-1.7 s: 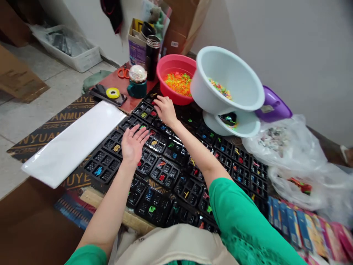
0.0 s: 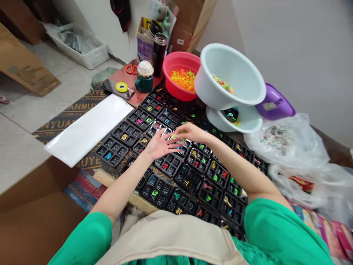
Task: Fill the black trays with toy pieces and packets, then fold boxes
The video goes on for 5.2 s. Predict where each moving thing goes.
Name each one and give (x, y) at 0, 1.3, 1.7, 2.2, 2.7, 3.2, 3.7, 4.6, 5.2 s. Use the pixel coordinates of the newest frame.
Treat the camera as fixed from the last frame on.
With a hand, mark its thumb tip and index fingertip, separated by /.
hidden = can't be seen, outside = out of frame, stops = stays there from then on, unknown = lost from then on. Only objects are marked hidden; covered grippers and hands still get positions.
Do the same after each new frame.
handful of green and yellow toy pieces: (174, 138) (155, 135) (159, 134) (158, 135) (151, 133) (153, 133) (151, 130) (151, 133) (236, 129)
small green toy piece: hidden hidden hidden hidden (143, 124) (121, 123) (121, 126) stops
left hand: (165, 128)/(174, 133) (157, 123)/(160, 127) (158, 127)/(160, 127) (156, 126)/(157, 125) (145, 120)/(148, 124) (155, 127)/(151, 126) (148, 118)/(149, 122) (150, 124)/(154, 126) (244, 125)/(244, 122)
right hand: (174, 137)/(174, 138) (150, 97)/(149, 98) (142, 113)/(141, 111) (137, 111)/(137, 112) (144, 123)/(147, 124) (125, 123)/(123, 120) (146, 126)/(148, 124) (188, 155)/(185, 153) (254, 252)/(250, 244)

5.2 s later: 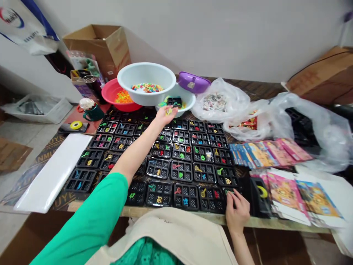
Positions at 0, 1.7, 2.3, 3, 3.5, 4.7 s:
handful of orange toy pieces: hidden hidden hidden (177, 169) (202, 193) (207, 184)
left hand: (169, 106)/(171, 104) (134, 95)/(132, 96) unknown
right hand: (227, 194)/(227, 191) (229, 202)/(235, 196) (229, 201)/(235, 195) (194, 173)/(192, 165) (239, 200)/(234, 196) (230, 173)/(228, 173)

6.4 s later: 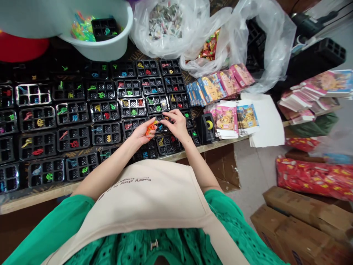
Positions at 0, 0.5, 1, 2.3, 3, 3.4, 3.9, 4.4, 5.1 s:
handful of orange toy pieces: (150, 130) (155, 137) (151, 135) (135, 130) (148, 121) (159, 112) (153, 108) (151, 103) (151, 103)
left hand: (155, 117)/(158, 122) (159, 128)/(161, 132) (150, 126)/(152, 126) (136, 117)/(140, 122) (148, 104)/(150, 113) (160, 106)/(164, 104) (156, 97)/(158, 101) (152, 94)/(154, 94) (154, 95)/(154, 92)
right hand: (163, 118)/(161, 115) (178, 137)/(175, 137) (151, 145)/(153, 142) (144, 118)/(141, 119) (148, 117)/(145, 113) (184, 94)/(185, 94) (156, 103)/(154, 100) (164, 93)/(162, 91) (156, 96)/(153, 94)

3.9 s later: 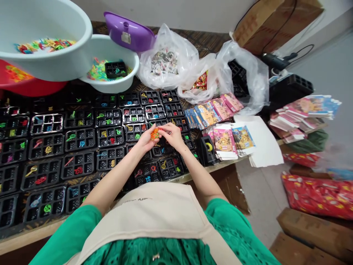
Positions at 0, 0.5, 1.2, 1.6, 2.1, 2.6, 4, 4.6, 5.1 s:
handful of orange toy pieces: (155, 134) (153, 129) (153, 129) (153, 129) (152, 121) (150, 116) (148, 116) (144, 115) (141, 113)
left hand: (157, 124)/(159, 128) (154, 121)/(156, 121) (155, 122)/(156, 120) (157, 122)/(157, 119) (156, 114)/(155, 115) (153, 107)/(152, 110) (150, 111)/(152, 109) (144, 105)/(146, 105) (143, 108)/(145, 103)
right hand: (158, 130)/(156, 127) (164, 119)/(163, 118) (158, 124)/(155, 122) (158, 123)/(157, 120) (159, 112)/(159, 114) (157, 106)/(156, 106) (166, 95)/(164, 97) (145, 109)/(144, 108) (157, 91)/(155, 91)

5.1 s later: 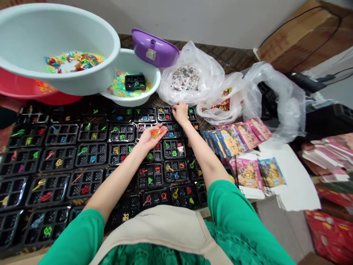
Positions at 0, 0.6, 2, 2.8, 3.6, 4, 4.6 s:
handful of orange toy pieces: (155, 132) (138, 120) (137, 126) (140, 143) (81, 217) (108, 215) (108, 183)
left hand: (158, 128)/(160, 122) (138, 113)/(141, 108) (140, 121)/(139, 119) (147, 135)/(146, 135) (79, 198)/(86, 203) (111, 200)/(115, 202) (107, 166)/(112, 168)
right hand: (173, 108)/(171, 108) (149, 110)/(147, 112) (141, 115)/(141, 114) (145, 137)/(143, 132) (128, 199)/(129, 201) (110, 206)/(109, 198) (108, 177)/(106, 168)

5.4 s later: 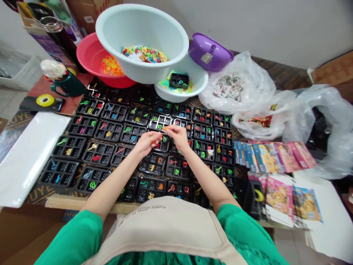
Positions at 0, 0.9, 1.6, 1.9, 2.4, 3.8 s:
handful of orange toy pieces: (156, 140) (130, 133) (120, 137) (109, 131) (119, 154) (111, 181)
left hand: (163, 132)/(160, 136) (134, 127)/(135, 122) (119, 119)/(123, 129) (108, 123)/(111, 120) (120, 141)/(122, 146) (109, 175)/(110, 172)
right hand: (164, 129)/(162, 129) (149, 102)/(145, 104) (117, 130)/(117, 130) (136, 123)/(135, 122) (119, 148)/(117, 145) (117, 177)/(117, 178)

